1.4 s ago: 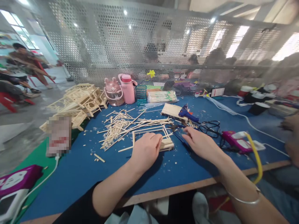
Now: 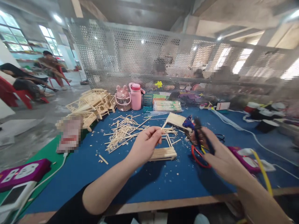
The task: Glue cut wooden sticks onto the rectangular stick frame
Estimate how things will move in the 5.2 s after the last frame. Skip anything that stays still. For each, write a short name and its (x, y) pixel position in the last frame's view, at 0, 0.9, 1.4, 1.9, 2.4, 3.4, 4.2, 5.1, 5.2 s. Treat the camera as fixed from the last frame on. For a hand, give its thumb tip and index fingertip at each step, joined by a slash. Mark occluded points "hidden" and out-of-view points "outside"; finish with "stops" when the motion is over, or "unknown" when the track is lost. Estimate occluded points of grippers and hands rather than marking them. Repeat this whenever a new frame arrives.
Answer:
blue-handled cutting pliers: hidden (180, 146) (180, 147) (179, 148) (183, 139) hidden hidden hidden hidden
thin wooden stick: (160, 131) (165, 135) (165, 139) (168, 138) (172, 133) (160, 140) (155, 148) stops
left hand: (163, 130)/(165, 137) (167, 136)/(166, 145) (168, 140)/(167, 152) (171, 140)/(170, 152) (177, 132)/(177, 143) (156, 138)/(158, 128) (140, 148)/(140, 151) (136, 151)/(141, 151) (136, 152)/(142, 151)

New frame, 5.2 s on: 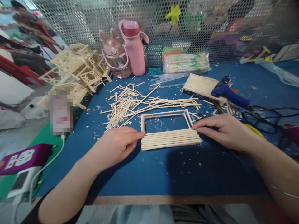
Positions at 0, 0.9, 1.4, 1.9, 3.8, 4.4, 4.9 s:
thin wooden stick: (169, 131) (169, 132) (168, 131) (168, 131) (178, 131) (133, 112) (137, 115)
blue hot glue gun: (228, 93) (228, 93) (228, 93) (228, 93) (267, 72) (235, 117) (233, 117)
left hand: (137, 140)/(147, 136) (147, 138)/(146, 133) (147, 137)/(147, 133) (146, 136)/(147, 132) (170, 131)/(177, 122) (141, 117)/(140, 116) (145, 123)/(143, 121)
right hand: (199, 130)/(191, 130) (198, 129)/(191, 130) (199, 128)/(192, 129) (201, 143)/(192, 129) (247, 85)/(244, 78) (245, 124)/(247, 132) (244, 123)/(240, 128)

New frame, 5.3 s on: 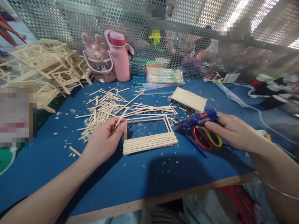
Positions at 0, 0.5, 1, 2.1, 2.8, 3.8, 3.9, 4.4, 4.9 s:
thin wooden stick: (120, 120) (113, 110) (115, 112) (150, 122) (158, 131) (142, 138) stops
blue hot glue gun: (199, 119) (156, 125) (149, 126) (190, 96) (194, 97) (196, 101) stops
left hand: (126, 124)/(126, 124) (111, 118)/(116, 112) (112, 119)/(118, 114) (139, 127)/(147, 123) (152, 130)/(158, 132) (122, 125)/(124, 118) (124, 126)/(128, 119) stops
right hand: (204, 123)/(204, 126) (159, 132)/(155, 131) (149, 132)/(147, 131) (194, 102)/(192, 93) (193, 106)/(195, 92) (147, 139)/(136, 139) (146, 137)/(134, 141) (151, 137)/(138, 142) (150, 137)/(138, 142)

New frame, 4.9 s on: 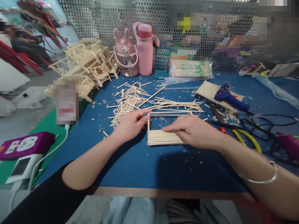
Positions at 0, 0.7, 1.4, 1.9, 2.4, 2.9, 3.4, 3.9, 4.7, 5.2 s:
thin wooden stick: (166, 131) (172, 128) stops
left hand: (150, 117)/(152, 112) (183, 140)/(187, 124) (184, 139)/(190, 128) (185, 139)/(190, 129) (187, 142)/(190, 130) (183, 142)/(180, 127) (183, 140)/(181, 125) (197, 162)/(210, 154) (177, 141)/(183, 128) (128, 89)/(127, 80)
right hand: (175, 130)/(162, 133) (219, 111)/(211, 106) (207, 132)/(199, 132) (202, 140)/(197, 119) (189, 156)/(190, 121) (185, 154)/(183, 127) (211, 132)/(212, 104) (209, 131)/(211, 135) (198, 141)/(189, 122) (195, 109)/(193, 111)

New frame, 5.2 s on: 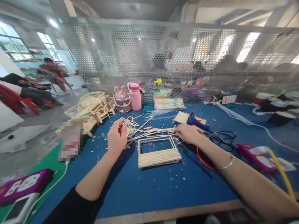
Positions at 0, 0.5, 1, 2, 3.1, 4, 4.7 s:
thin wooden stick: (156, 129) (157, 129) (158, 133) (159, 151) stops
left hand: (125, 126)/(125, 119) (137, 132)/(140, 129) (136, 133)/(138, 130) (142, 148)/(139, 152) (144, 151)/(136, 153) (142, 151)/(138, 156) (143, 152)/(139, 156)
right hand: (176, 134)/(176, 136) (178, 129)/(177, 132) (181, 135)/(181, 138) (179, 148)/(177, 151) (179, 148)/(181, 152) stops

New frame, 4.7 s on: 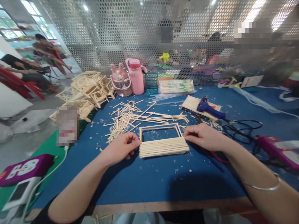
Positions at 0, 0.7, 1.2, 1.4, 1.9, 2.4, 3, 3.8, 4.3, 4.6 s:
blue-handled cutting pliers: (207, 152) (207, 152) (207, 152) (207, 152) (207, 142) (216, 111) (232, 109) (203, 119) (200, 121) (197, 123)
thin wooden stick: (163, 139) (163, 128) (177, 126) (180, 126) (179, 123) (191, 123) (196, 135) (184, 110) (186, 114) (186, 113)
left hand: (143, 142)/(138, 146) (145, 132)/(143, 132) (181, 130)/(180, 127) (184, 129)/(182, 129) (181, 123)/(178, 129) (190, 122)/(189, 129) (198, 134)/(197, 144) (187, 111)/(183, 120) (187, 114)/(186, 124) (190, 116)/(185, 126)
right hand: (186, 137)/(187, 141) (188, 137)/(187, 141) (190, 126)/(189, 130) (188, 128)/(185, 131) (198, 149)/(205, 146) (216, 109)/(217, 115) (242, 142)/(196, 111) (203, 134)/(188, 110) (205, 135)/(186, 118) (202, 136)/(186, 121)

